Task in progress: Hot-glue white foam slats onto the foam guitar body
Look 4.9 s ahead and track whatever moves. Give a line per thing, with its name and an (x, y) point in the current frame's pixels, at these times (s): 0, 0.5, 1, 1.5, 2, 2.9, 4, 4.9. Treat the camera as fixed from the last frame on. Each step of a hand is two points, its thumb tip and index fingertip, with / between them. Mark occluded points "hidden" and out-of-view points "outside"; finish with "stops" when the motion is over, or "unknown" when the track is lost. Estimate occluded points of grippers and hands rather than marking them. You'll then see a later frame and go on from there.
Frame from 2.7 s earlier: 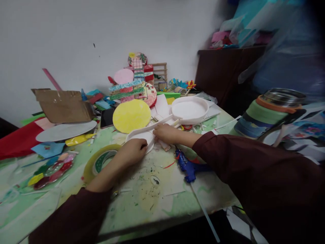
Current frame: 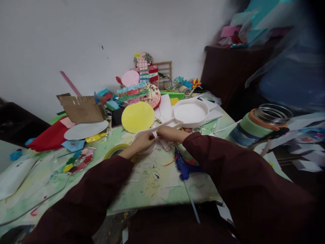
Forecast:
white foam guitar body: (170, 124) (168, 124) (168, 124) (169, 124) (169, 124) (167, 124) (162, 110) (163, 112)
left hand: (156, 139)/(155, 141) (156, 141)/(158, 140) (156, 140)/(157, 140) (154, 140)/(154, 142) (155, 140)/(153, 143) (157, 139)/(154, 143) (135, 156)/(130, 137) (128, 146)/(128, 130)
right hand: (162, 136)/(160, 138) (162, 137)/(159, 139) (161, 137)/(158, 138) (160, 137)/(159, 138) (161, 137)/(159, 137) (160, 137)/(160, 137) (156, 127)/(156, 129) (166, 122)/(162, 127)

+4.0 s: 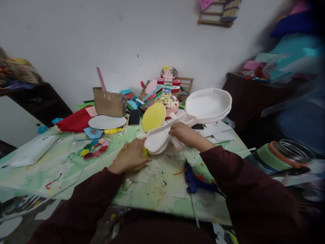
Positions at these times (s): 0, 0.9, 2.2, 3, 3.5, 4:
white foam guitar body: (182, 121) (182, 123) (180, 135) (181, 133) (184, 133) (186, 133)
left hand: (148, 157)/(147, 138) (145, 146)/(148, 132) (163, 165)/(163, 162) (163, 165)/(165, 165) (166, 165)/(167, 167) (165, 162)/(165, 164)
right hand: (172, 135)/(171, 137) (183, 133)/(178, 136) (170, 166)/(168, 166) (170, 164)/(170, 165) (169, 162)/(169, 163) unknown

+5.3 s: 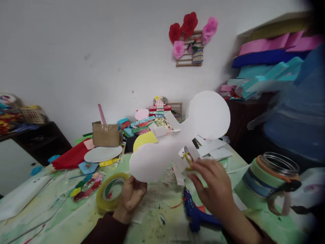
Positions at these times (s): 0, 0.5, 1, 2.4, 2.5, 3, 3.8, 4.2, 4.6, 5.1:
white foam guitar body: (179, 138) (180, 148) hidden (162, 139) (162, 139) (167, 143) (163, 148) (164, 150) (155, 142) (162, 126)
thin white foam strip: hidden hidden hidden hidden hidden hidden hidden (157, 155) (263, 115) (226, 131)
left hand: (138, 172)/(140, 159) (143, 174)/(146, 165) unknown
right hand: (189, 172)/(188, 166) (173, 139)/(173, 139) (187, 134)/(188, 133) (199, 133)/(199, 131) (181, 142)/(182, 137) (172, 145)/(169, 144) (162, 158)/(158, 158) (161, 161)/(160, 161) (247, 125)/(257, 126) (204, 149)/(206, 146)

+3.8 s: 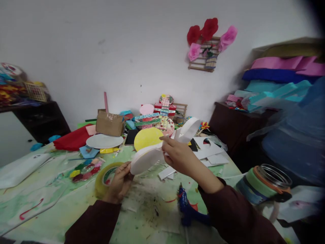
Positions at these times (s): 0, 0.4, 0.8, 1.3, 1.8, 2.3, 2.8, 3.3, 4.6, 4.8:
white foam guitar body: (168, 144) (168, 147) (159, 138) (167, 124) (172, 126) (172, 130) (174, 133) (173, 133) (169, 134) (169, 133)
thin white foam strip: hidden (163, 150) (273, 128) (231, 138) (214, 142) (213, 142) hidden hidden hidden hidden
left hand: (133, 165)/(132, 162) (133, 165)/(133, 162) (123, 163)/(122, 159) (127, 156)/(128, 145) (134, 154)/(136, 145) (145, 164)/(146, 154) (145, 165)/(146, 157) (143, 166)/(146, 158) (144, 157)/(144, 157) (152, 160)/(151, 159)
right hand: (167, 153)/(163, 153) (166, 156)/(165, 156) (255, 135)/(265, 137) (205, 152)/(206, 149) (219, 146)/(216, 150) (213, 145)/(213, 150) (210, 152)/(206, 150) (210, 151)/(205, 147) (201, 142)/(200, 145) (196, 145)/(194, 143)

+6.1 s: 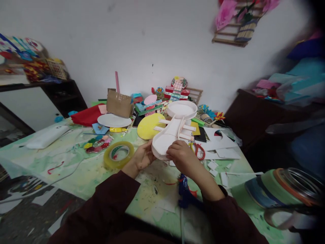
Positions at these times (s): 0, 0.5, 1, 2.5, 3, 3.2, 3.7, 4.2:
white foam guitar body: (175, 126) (175, 123) (169, 116) (163, 109) (160, 116) (156, 118) (181, 115) (171, 130)
thin white foam strip: hidden hidden hidden hidden hidden hidden (151, 149) (137, 147)
left hand: (153, 139)/(159, 140) (158, 145)/(160, 140) (159, 146)/(160, 138) (159, 147)/(158, 139) (159, 146)/(157, 140) (159, 147)/(158, 141) (151, 140)/(152, 142) (137, 134)/(134, 131)
right hand: (168, 155)/(168, 158) (168, 158)/(168, 153) (171, 154)/(167, 156) (179, 144)/(180, 134) (175, 141)/(179, 133) (178, 137)/(179, 134) (229, 128)/(224, 124) unknown

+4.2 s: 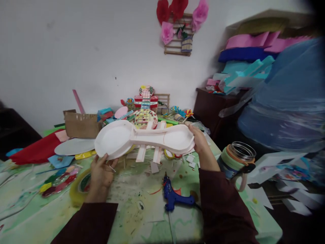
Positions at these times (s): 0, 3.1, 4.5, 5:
white foam guitar body: (145, 138) (137, 146) (156, 118) (172, 116)
thin white foam strip: (111, 167) hidden (137, 175) hidden
left hand: (108, 153)/(103, 151) (118, 154)/(114, 146) (135, 160)/(138, 153) (143, 163)/(142, 166)

